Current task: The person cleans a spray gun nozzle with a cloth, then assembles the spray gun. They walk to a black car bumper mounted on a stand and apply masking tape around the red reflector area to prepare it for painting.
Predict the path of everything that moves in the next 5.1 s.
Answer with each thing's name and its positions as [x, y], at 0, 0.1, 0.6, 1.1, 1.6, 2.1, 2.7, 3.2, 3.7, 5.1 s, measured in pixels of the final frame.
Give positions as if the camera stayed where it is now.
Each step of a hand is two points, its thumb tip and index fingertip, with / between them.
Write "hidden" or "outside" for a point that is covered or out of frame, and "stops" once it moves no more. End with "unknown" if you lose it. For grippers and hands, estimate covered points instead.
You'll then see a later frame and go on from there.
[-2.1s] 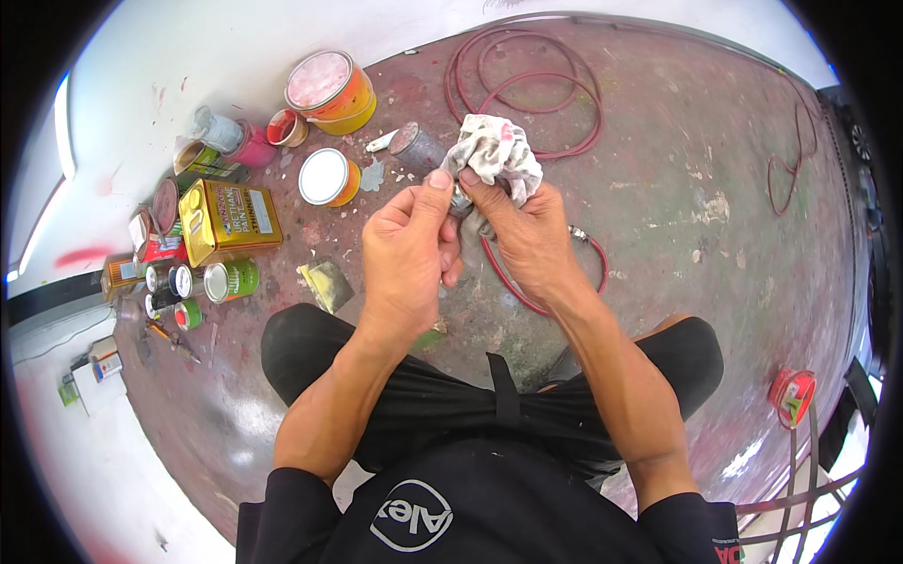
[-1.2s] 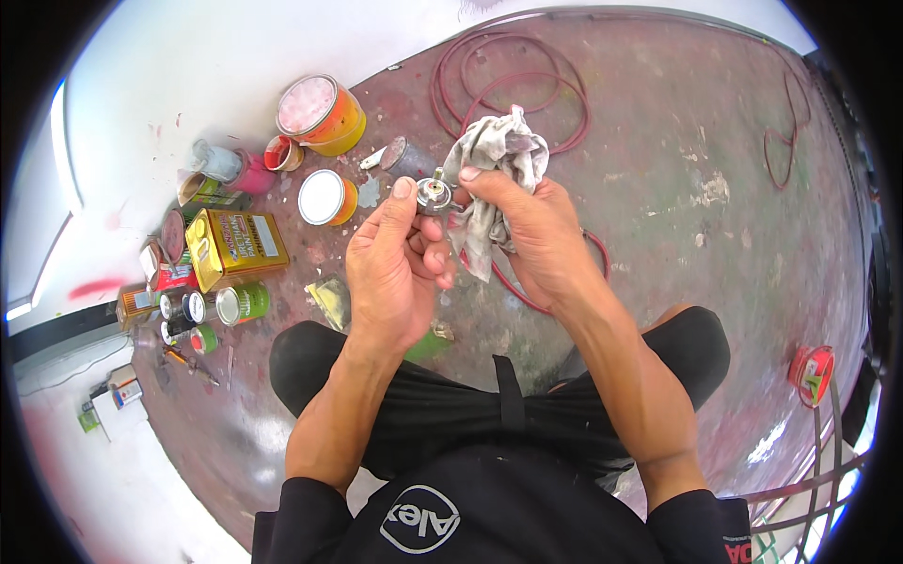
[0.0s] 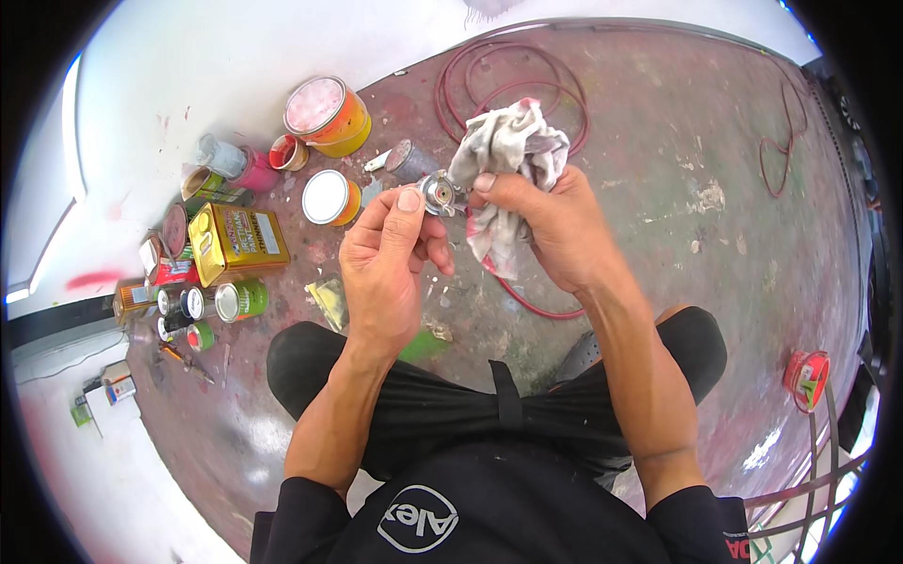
silver spray gun nozzle cap: [439, 195] [429, 186] [434, 175] [454, 177] [431, 183] [413, 177] [392, 177] [432, 175] [441, 192] [400, 223]
stained white cloth: [508, 162] [499, 164] [491, 168] [518, 163] [513, 161] [498, 163] [447, 211] [506, 152] [487, 157] [477, 178]
left hand: [399, 191]/[426, 203] [393, 187]/[417, 190] [439, 199]/[430, 179] [464, 200]/[455, 179] [452, 197]/[427, 184] [431, 178]/[410, 177] [410, 181]/[389, 169] [455, 194]/[432, 182] [461, 203]/[423, 177] [382, 224]/[383, 188]
right hand: [481, 176]/[472, 174] [469, 184]/[460, 182] [455, 194]/[450, 179] [478, 166]/[472, 157] [488, 171]/[482, 151] [461, 179]/[461, 152] [488, 156]/[428, 208] [494, 160]/[495, 137] [472, 182]/[470, 149] [460, 246]/[454, 192]

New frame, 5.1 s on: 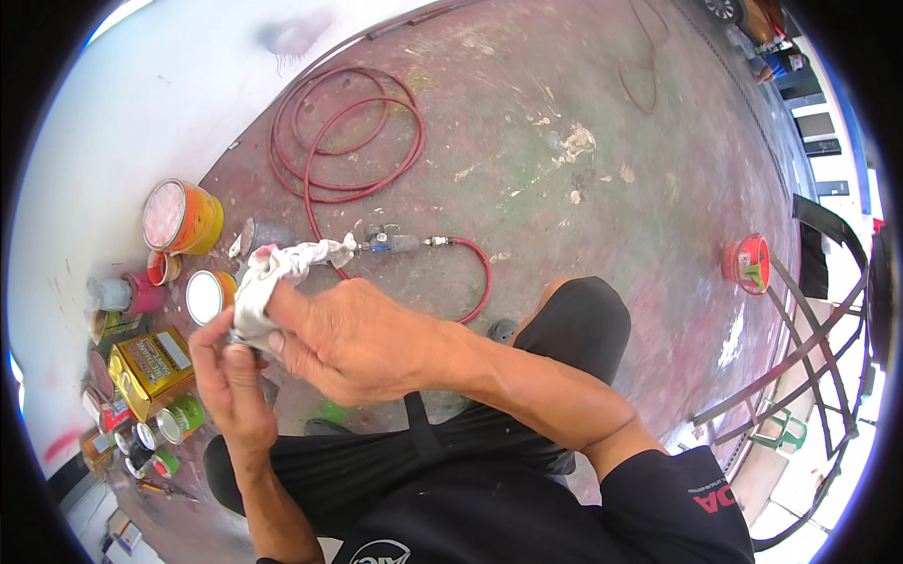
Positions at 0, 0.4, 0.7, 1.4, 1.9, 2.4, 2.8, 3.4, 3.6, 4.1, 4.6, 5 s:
silver spray gun nozzle cap: [243, 338] [251, 320] [246, 284] [227, 294] [244, 301] [255, 295] [256, 291] [258, 289] [267, 296] [282, 293] [291, 308] [284, 310]
stained white cloth: [275, 279] [257, 273] [258, 273] [243, 289] [238, 311] [246, 316] [254, 320] [259, 342] [283, 307] [300, 332] [318, 355] [300, 274]
left hand: [226, 349]/[219, 310] [259, 331]/[231, 305] [249, 300]/[246, 263] [198, 305]/[233, 269] [211, 303]/[249, 269] [235, 307]/[264, 279] [244, 304]/[272, 275] [251, 301]/[273, 276] [261, 312]/[271, 273] [266, 290]/[291, 282] [277, 315]/[283, 287] [263, 307]/[285, 296]
right hand: [285, 350]/[261, 303] [283, 316]/[255, 285] [275, 285]/[266, 268] [273, 275]/[277, 256] [274, 315]/[252, 291] [276, 324]/[260, 302] [275, 310]/[272, 286] [285, 308]/[266, 294] [283, 297]/[289, 288] [301, 312]/[275, 297] [307, 296]/[298, 295] [296, 318]/[278, 303]

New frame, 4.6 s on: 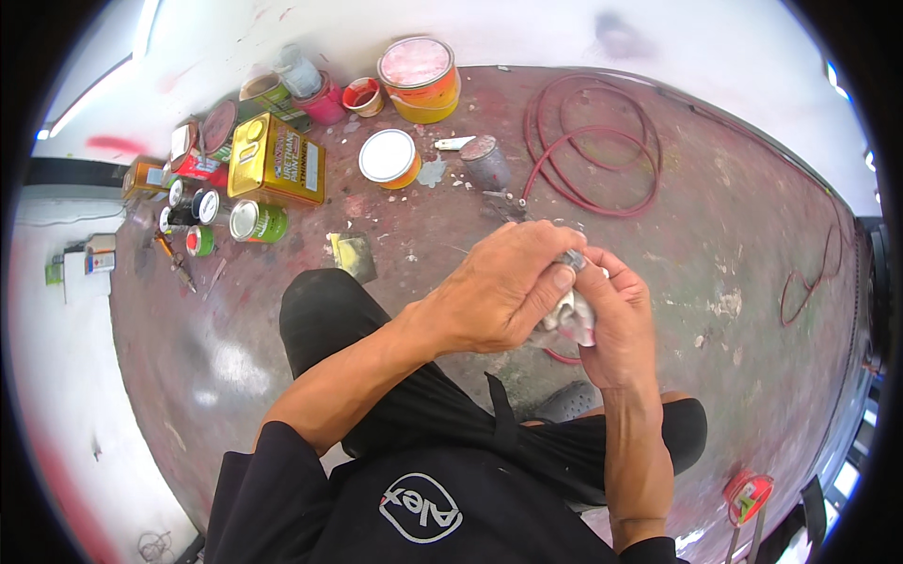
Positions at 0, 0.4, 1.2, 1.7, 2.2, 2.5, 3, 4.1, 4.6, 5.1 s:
silver spray gun nozzle cap: [570, 261] [554, 254] [526, 242] [528, 242] [527, 249] [489, 212] [448, 191] hidden hidden [713, 210]
stained white cloth: [567, 316] [618, 253] [574, 272] [564, 272] [527, 375] [524, 362] [475, 180] [473, 304] stops
metal spray gun with paint cup: [491, 178] [491, 178] [491, 178] [491, 178] [491, 178] [491, 178] [491, 178] [491, 178] [491, 178] [552, 121]
red air hose: [591, 145] [591, 145] [591, 145] [591, 145] [591, 145] [591, 145] [591, 145] [591, 145] [591, 145] [644, 150]
left hand: [561, 256]/[572, 239] [529, 232]/[542, 239] [524, 249]/[531, 234] [525, 249]/[532, 233] [507, 231]/[538, 231] [453, 181]/[518, 202] [422, 172]/[465, 173] [465, 229]/[461, 198] [517, 209]/[479, 218] [541, 158]/[540, 156]
right hand: [575, 261]/[563, 251] [541, 264]/[547, 242] [533, 257]/[529, 262] [534, 262]/[535, 266] [504, 335]/[497, 339] [502, 343]/[505, 345] [479, 240]/[474, 225] [483, 191]/[460, 206] [764, 247]/[746, 229] [716, 210]/[706, 188]

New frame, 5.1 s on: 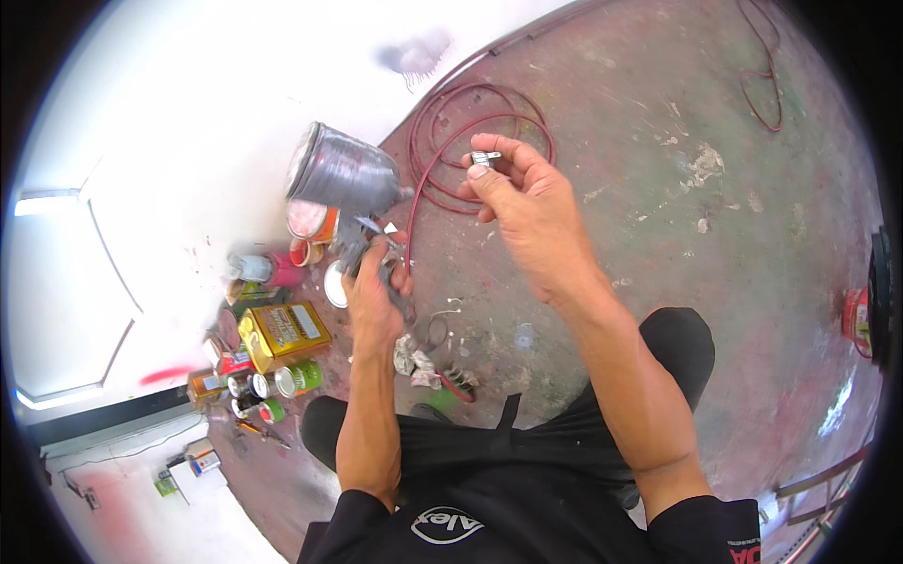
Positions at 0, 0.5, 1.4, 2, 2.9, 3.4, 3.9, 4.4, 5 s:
silver spray gun nozzle cap: [483, 161] [359, 255] [391, 291] [391, 279] hidden hidden hidden hidden [436, 270]
metal spray gun with paint cup: [361, 211] [288, 311] [331, 322] [339, 327] [350, 287] [372, 292] [368, 297] [407, 317] [416, 324]
red air hose: [466, 141] [460, 150] [461, 164] [478, 152] [483, 147] [479, 150] [485, 150] stops
left hand: [375, 241]/[382, 234] [304, 322]/[334, 293] [328, 332]/[374, 333] [387, 335]/[380, 318] [400, 315]/[393, 301] [384, 324]/[380, 313] [412, 312]/[407, 297] [427, 309]/[424, 292] [438, 307]/[434, 288]
right hand: [471, 166]/[469, 148] [370, 278]/[340, 236] [370, 279]/[391, 289] [359, 298]/[376, 287] [369, 253]/[409, 298] [385, 237]/[432, 293] [387, 244]/[424, 289] [401, 244]/[444, 291] [428, 234]/[469, 274]

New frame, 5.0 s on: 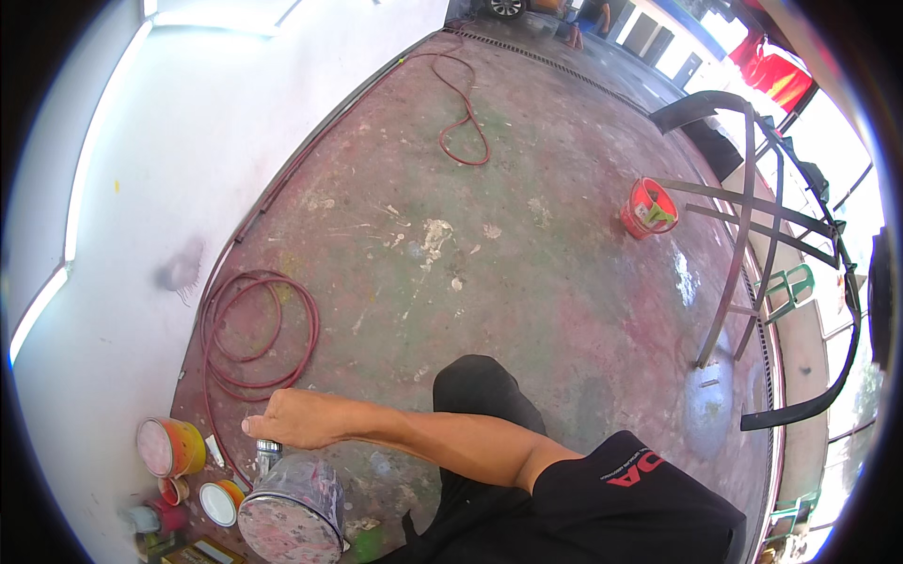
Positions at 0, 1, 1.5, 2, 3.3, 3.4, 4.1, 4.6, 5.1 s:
silver spray gun nozzle cap: [268, 447] [280, 432] [289, 432] [317, 402] [268, 437] [275, 432] [277, 432] [303, 408] [286, 411]
metal spray gun with paint cup: [289, 501] [342, 474] [333, 488] [369, 436] [318, 506] [310, 503] [312, 502] [353, 450] [346, 441]
red air hose: [260, 334] [222, 359] [258, 336] [217, 367] [234, 348] [239, 342] [242, 341] [219, 360] [203, 388]
left hand: [296, 479]/[283, 466] [317, 477]/[289, 463] [321, 471]/[293, 455] [349, 463]/[316, 447] [327, 486]/[294, 467] [330, 484]/[298, 465] [329, 477]/[299, 459] [334, 465]/[297, 454] [329, 461]/[290, 448]
right hand: [246, 423]/[293, 438] [252, 385]/[275, 448] [254, 396]/[266, 458] [353, 433]/[369, 453] [274, 408]/[275, 427] [272, 393]/[273, 420] [300, 380]/[292, 388] [295, 383]/[288, 399] [288, 397]/[285, 401]

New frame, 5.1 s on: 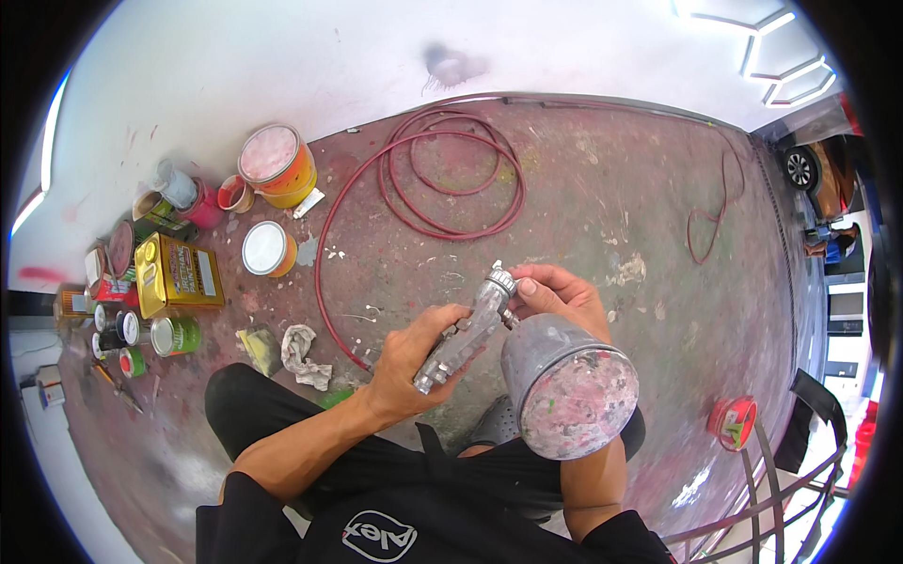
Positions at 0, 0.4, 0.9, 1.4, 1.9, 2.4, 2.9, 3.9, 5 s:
silver spray gun nozzle cap: [501, 279] [507, 283] [506, 283] [512, 280] [520, 302] [519, 302] [508, 300] [516, 300] [492, 290]
metal spray gun with paint cup: [519, 355] [523, 362] [522, 362] [525, 356] [515, 386] [485, 387] [432, 379] [526, 377] [485, 358]
red air hose: [444, 173] [448, 176] [443, 176] [436, 175] [444, 174] [478, 177] [494, 179] [466, 176] [485, 175]
left hand: [473, 349]/[467, 308] [477, 353]/[474, 312] [479, 355]/[474, 315] [481, 348]/[477, 311] [476, 367]/[480, 326] [467, 367]/[471, 328] [460, 360]/[465, 317] [476, 369]/[475, 336] [461, 358]/[453, 328]
right hand: [526, 275]/[505, 271] [532, 272]/[492, 269] [528, 274]/[495, 270] [530, 267]/[523, 277] [540, 293]/[535, 302] [529, 300]/[534, 304] [518, 297]/[503, 281] [698, 274]/[689, 260] [688, 281]/[672, 262]

